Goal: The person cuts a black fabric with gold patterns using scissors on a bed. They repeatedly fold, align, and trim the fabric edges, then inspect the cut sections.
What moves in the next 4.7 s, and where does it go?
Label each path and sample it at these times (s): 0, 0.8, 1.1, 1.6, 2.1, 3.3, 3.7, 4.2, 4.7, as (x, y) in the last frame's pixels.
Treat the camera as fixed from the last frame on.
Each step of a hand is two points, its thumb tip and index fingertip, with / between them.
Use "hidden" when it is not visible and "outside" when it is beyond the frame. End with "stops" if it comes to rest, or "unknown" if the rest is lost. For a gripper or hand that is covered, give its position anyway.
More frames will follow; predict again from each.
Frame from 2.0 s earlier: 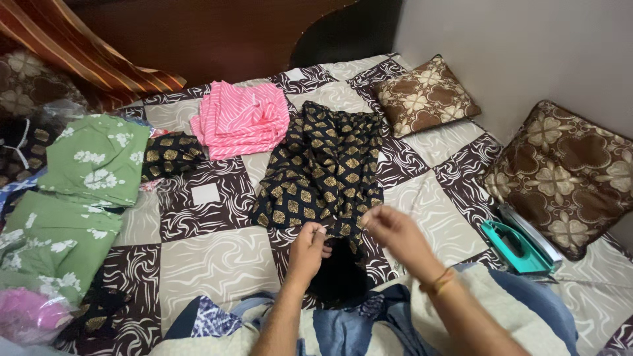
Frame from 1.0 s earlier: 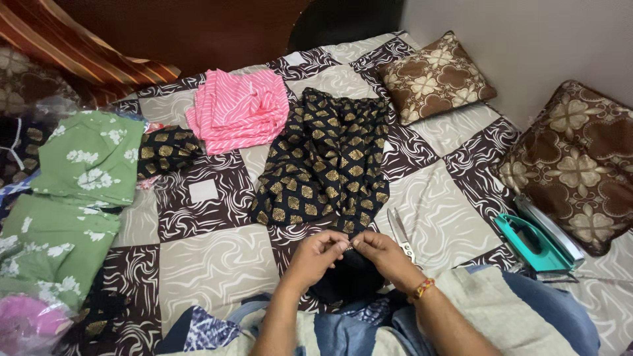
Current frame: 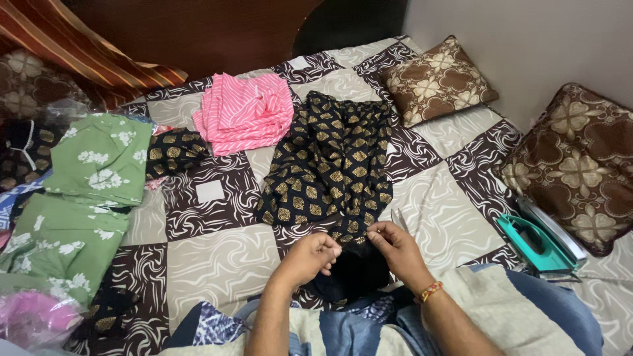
silver metal scissors: (401, 222) (401, 222) (404, 233) (413, 239) (402, 250) (371, 279) (449, 249) (533, 207) (441, 223)
left hand: (338, 251)/(338, 253) (324, 234)/(325, 237) (315, 223)/(317, 225) (296, 211)/(298, 210) (299, 207)/(301, 207) (303, 203)/(304, 202) (395, 174)/(393, 175) (447, 138)/(464, 107) (307, 216)/(307, 204)
right hand: (371, 236)/(367, 233) (382, 229)/(381, 224) (409, 247)/(409, 238) (409, 258)/(416, 252) (386, 245)/(391, 238) (367, 287)/(356, 253) (368, 302)/(358, 276) (377, 274)/(369, 251) (397, 237)/(397, 241)

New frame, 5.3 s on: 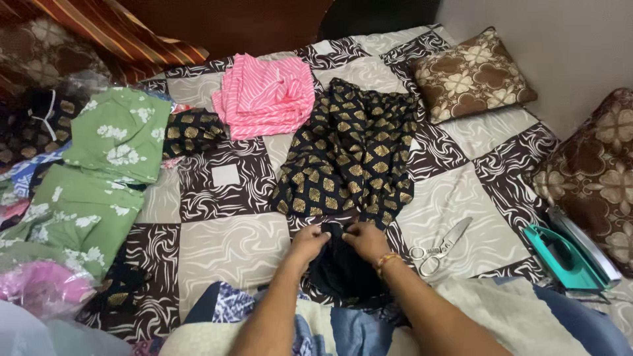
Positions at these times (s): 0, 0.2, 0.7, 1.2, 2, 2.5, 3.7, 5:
left hand: (329, 235)/(323, 239) (321, 228)/(320, 223) (332, 222)/(339, 219) (328, 218)/(336, 215) (306, 221)/(309, 211) (390, 227)/(381, 214) (346, 207)/(349, 210) (309, 202)/(329, 206)
right hand: (344, 236)/(350, 230) (367, 218)/(369, 220) (404, 218)/(402, 205) (408, 215)/(406, 202) (405, 216)/(402, 205) (390, 227)/(386, 216) (393, 232)/(388, 221) (437, 206)/(437, 200)

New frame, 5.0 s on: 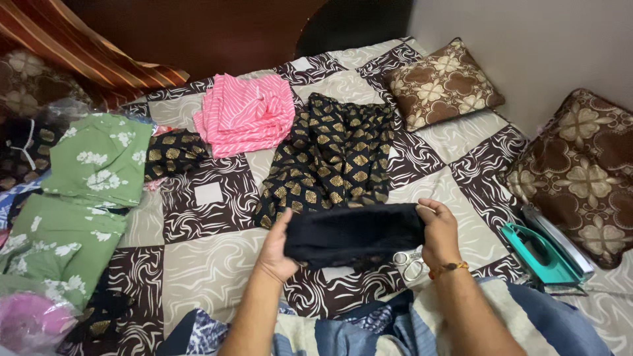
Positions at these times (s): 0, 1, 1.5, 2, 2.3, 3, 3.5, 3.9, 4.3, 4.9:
left hand: (290, 210)/(311, 213) (307, 233)/(293, 197) (283, 225)/(279, 222) (312, 239)/(314, 239) (286, 228)/(299, 217) (312, 229)/(331, 229) (310, 232)/(322, 227) (310, 226)/(336, 227) (308, 226)/(340, 230) (306, 227)/(330, 222)
right hand: (419, 207)/(419, 200) (332, 269)/(336, 254) (335, 275)/(338, 268) (364, 238)/(358, 239) (381, 229)/(366, 226) (351, 243)/(344, 238) (372, 224)/(357, 225) (355, 237)/(340, 235) (379, 222)/(361, 219) (383, 217)/(355, 220)

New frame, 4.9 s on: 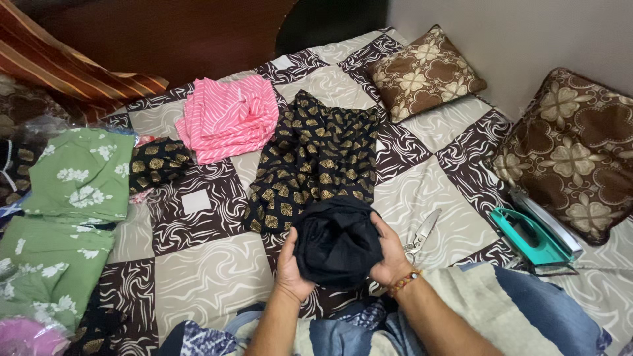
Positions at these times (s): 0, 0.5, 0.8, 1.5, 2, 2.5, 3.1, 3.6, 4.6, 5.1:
black garment with gold pattern: (318, 182) (319, 182) (325, 182) (326, 186) (323, 186) (324, 186) (328, 189) (330, 190) (324, 189) (331, 188)
left hand: (295, 231)/(320, 224) (321, 242)/(326, 229) (293, 236)/(315, 225) (301, 234)/(325, 226) (335, 258)/(332, 223) (330, 255)/(329, 227) (346, 255)/(343, 233) (327, 244)/(331, 229) (365, 258)/(366, 247) (327, 233)/(331, 232)
right hand: (372, 215)/(345, 220) (377, 213)/(358, 214) (387, 209)/(360, 207) (384, 208)/(358, 207) (373, 220)/(361, 206) (374, 223)/(359, 213) (381, 218)/(361, 212) (382, 216)/(361, 216) (385, 215)/(362, 214) (391, 214)/(369, 212)

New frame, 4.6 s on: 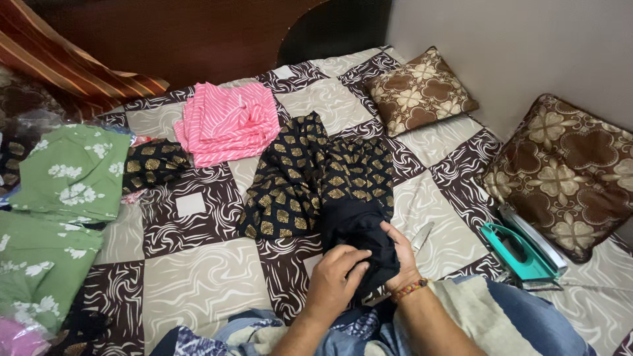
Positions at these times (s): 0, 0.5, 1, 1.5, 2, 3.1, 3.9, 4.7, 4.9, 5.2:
left hand: (365, 266)/(367, 254) (328, 239)/(332, 239) (289, 224)/(293, 225) (264, 239)/(266, 240) (288, 261)/(303, 258) (269, 236)/(271, 241) (243, 243)/(221, 231) (302, 232)/(304, 230) (274, 235)/(269, 226) (276, 247)/(269, 228)
right hand: (383, 224)/(361, 223) (389, 223)/(368, 221) (387, 224)/(374, 223) (386, 224)/(394, 228) (378, 222)/(376, 225) (367, 234)/(354, 225) (373, 228)/(360, 220) (381, 226)/(372, 220) (395, 221)/(396, 213) (422, 245)/(433, 242)

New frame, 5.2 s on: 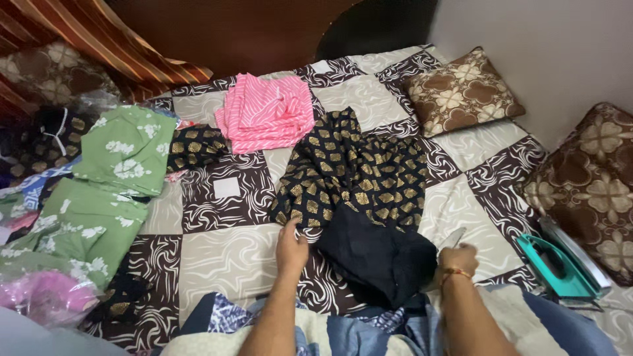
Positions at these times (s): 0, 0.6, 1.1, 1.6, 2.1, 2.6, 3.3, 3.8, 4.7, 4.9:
black garment with gold pattern: (358, 198) (358, 198) (356, 199) (361, 200) (358, 204) (367, 204) (382, 208) (389, 207) stops
silver metal scissors: (450, 244) (441, 246) (453, 238) (456, 233) (455, 219) (453, 240) stops
left hand: (303, 237)/(297, 218) (311, 250)/(314, 250) (316, 237)/(320, 241) (277, 198)/(284, 200) (192, 155)/(201, 159) (191, 144)/(200, 146) (156, 145)/(151, 146) (345, 221)/(335, 191) (388, 225)/(389, 228) (388, 221)/(388, 226)
right hand: (449, 251)/(461, 249) (437, 262)/(450, 267) (445, 239)/(438, 242) (450, 226)/(448, 225) (440, 235)/(457, 229) (371, 236)/(375, 223) (393, 235)/(391, 234) (395, 245)/(393, 228) (397, 246)/(392, 216) (425, 234)/(425, 226)

